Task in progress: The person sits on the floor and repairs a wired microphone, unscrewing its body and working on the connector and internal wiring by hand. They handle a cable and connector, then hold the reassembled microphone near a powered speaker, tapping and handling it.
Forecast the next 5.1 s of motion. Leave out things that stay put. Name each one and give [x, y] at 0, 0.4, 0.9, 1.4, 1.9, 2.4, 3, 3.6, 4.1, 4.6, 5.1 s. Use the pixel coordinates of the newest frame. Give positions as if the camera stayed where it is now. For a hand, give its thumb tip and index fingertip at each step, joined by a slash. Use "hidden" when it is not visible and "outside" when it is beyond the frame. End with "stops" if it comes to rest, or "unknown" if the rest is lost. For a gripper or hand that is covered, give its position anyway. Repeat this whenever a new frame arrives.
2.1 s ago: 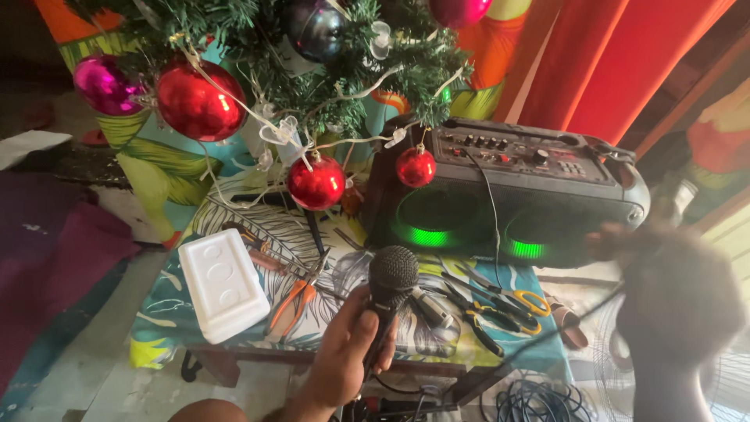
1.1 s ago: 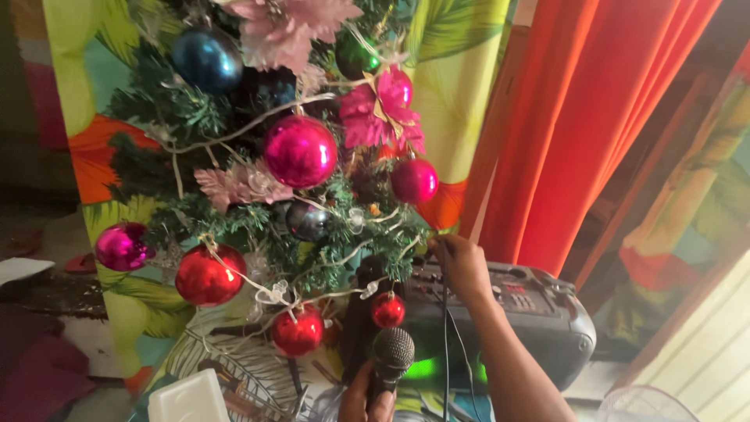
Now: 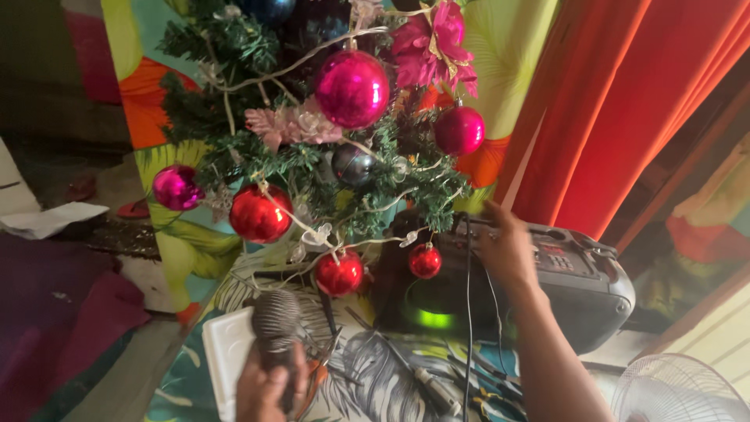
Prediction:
black wired microphone: [278, 349] [263, 359] [215, 379] outside [242, 389] [283, 405] outside outside outside outside outside
black microphone cable with plug: [470, 322] [456, 317] stops
left hand: [280, 366]/[292, 336] [257, 381]/[273, 348] [223, 403]/[230, 372] outside [267, 397]/[261, 376] [303, 413]/[300, 400] outside/[352, 412] outside outside outside outside
right hand: [482, 224]/[485, 198] [539, 274]/[540, 262] [462, 338]/[458, 330] outside/[280, 413] outside/[179, 373] outside/[232, 390] outside/[361, 409] outside outside outside outside

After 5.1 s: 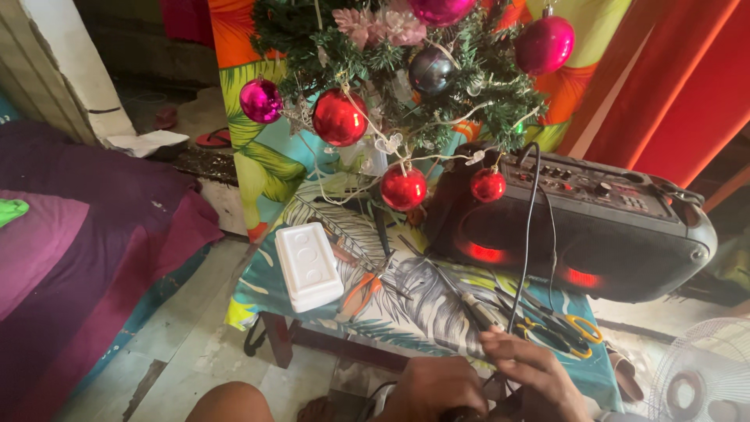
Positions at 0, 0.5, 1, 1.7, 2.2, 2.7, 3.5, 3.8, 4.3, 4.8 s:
black wired microphone: [463, 416] [480, 409] [476, 415] [451, 362] [451, 370] [448, 373] [451, 371] [430, 342] [394, 288] [409, 317]
left hand: [482, 415]/[475, 411] [484, 406]/[476, 396] [480, 408]/[479, 401] [471, 377]/[466, 363] [467, 387]/[461, 368] [461, 391]/[463, 372] [455, 410]/[457, 376] [446, 360]/[447, 359] [408, 316]/[409, 292] [410, 356]/[418, 329]
right hand: [492, 408]/[503, 359] [499, 416]/[497, 367] [528, 421]/[534, 387] [481, 390]/[467, 338] [463, 411]/[470, 334] [458, 416]/[467, 341] [453, 366]/[443, 374] [482, 313]/[435, 305] [443, 331]/[425, 301] [460, 345]/[438, 265]

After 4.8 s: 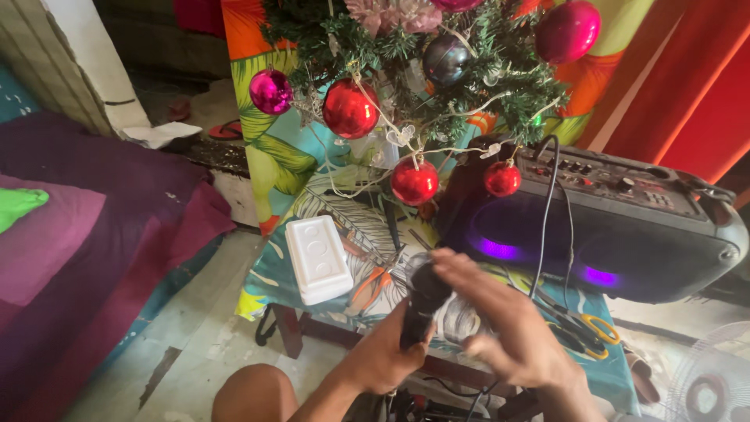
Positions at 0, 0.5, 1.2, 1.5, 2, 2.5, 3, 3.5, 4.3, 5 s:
black wired microphone: [421, 311] [427, 314] [434, 325] stops
left hand: [422, 350]/[430, 323] [434, 338]/[442, 327] [430, 369]/[443, 337] [441, 359]/[449, 333] [443, 357]/[450, 340] [452, 359]/[443, 338] [452, 360]/[446, 335] [453, 361]/[448, 337] [451, 361]/[451, 338] [437, 364]/[446, 340]
right hand: [475, 341]/[452, 258] [489, 340]/[452, 263] [493, 349]/[465, 261] [486, 351]/[454, 269] [496, 350]/[453, 270] [495, 363]/[462, 273] [479, 366]/[453, 273] [474, 365]/[452, 279] [487, 363]/[463, 272] [481, 363]/[469, 268]

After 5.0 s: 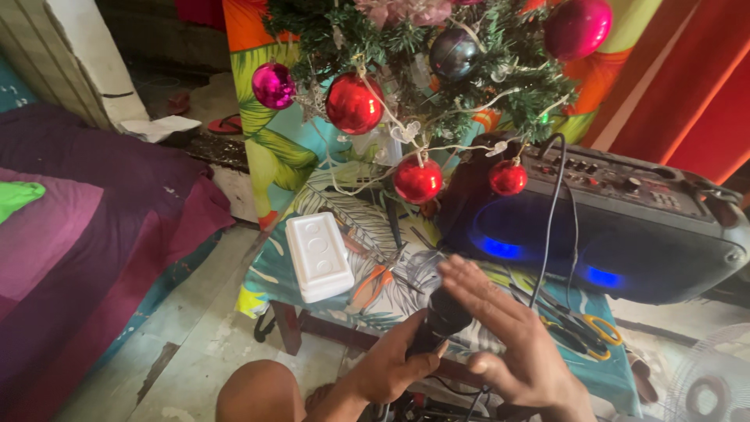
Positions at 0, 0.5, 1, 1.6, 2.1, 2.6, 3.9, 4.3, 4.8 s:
left hand: [436, 362]/[446, 338] [429, 364]/[443, 339] [437, 360]/[448, 337] [452, 366]/[446, 343] [449, 360]/[440, 345] [432, 356]/[446, 338] [443, 357]/[453, 339] [438, 369]/[446, 338] [437, 366]/[446, 339]
right hand: [482, 362]/[470, 266] [462, 367]/[464, 274] [474, 362]/[465, 276] [477, 384]/[468, 271] [456, 385]/[455, 277] [496, 371]/[483, 263] [484, 381]/[464, 276] [492, 380]/[504, 264] [477, 378]/[482, 268]

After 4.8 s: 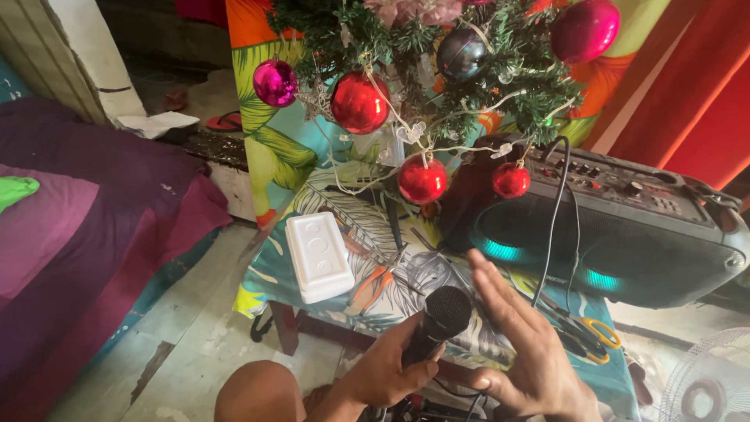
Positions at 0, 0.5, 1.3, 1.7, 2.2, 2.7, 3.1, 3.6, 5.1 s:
left hand: [435, 368]/[445, 340] [433, 368]/[441, 340] [434, 349]/[444, 341] [429, 370]/[443, 342] [426, 368]/[444, 338] [440, 362]/[447, 337] [446, 360]/[442, 334] [443, 360]/[438, 338] [429, 367]/[441, 335]
right hand: [477, 380]/[482, 270] [474, 382]/[463, 281] [490, 371]/[476, 264] [483, 382]/[461, 268] [494, 385]/[464, 272] [503, 373]/[485, 261] [473, 391]/[460, 277] [465, 390]/[449, 289] [502, 366]/[492, 261]

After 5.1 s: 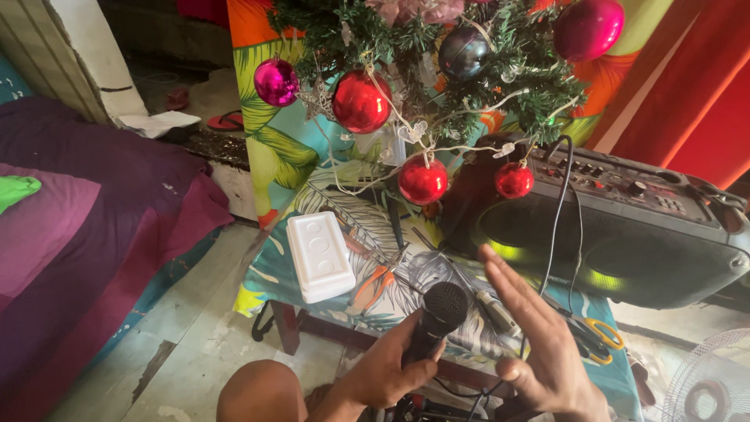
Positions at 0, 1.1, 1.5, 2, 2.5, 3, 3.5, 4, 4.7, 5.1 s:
black wired microphone: [434, 325] [411, 315] [407, 308] [407, 307] [398, 302] [396, 274] [397, 286] [395, 289] [400, 288] [405, 290]
long screwdriver: [471, 288] [471, 288] [471, 288] [471, 288] [471, 288] [478, 292] [479, 302] [485, 328] [483, 330] [489, 333]
left hand: [431, 367]/[443, 335] [413, 309]/[421, 309] [404, 306]/[415, 304] [410, 312]/[415, 301] [399, 300]/[407, 296] [395, 269]/[404, 269] [394, 286]/[403, 283] [390, 289]/[400, 270] [400, 290]/[408, 267] [407, 294]/[417, 271]
right hand: [504, 368]/[494, 262] [484, 323]/[427, 309] [479, 322]/[424, 311] [475, 326]/[423, 314] [449, 335]/[439, 316] [489, 337]/[499, 317] [491, 337]/[497, 318] [491, 388]/[500, 354] [493, 398]/[490, 364] [494, 400]/[497, 367]

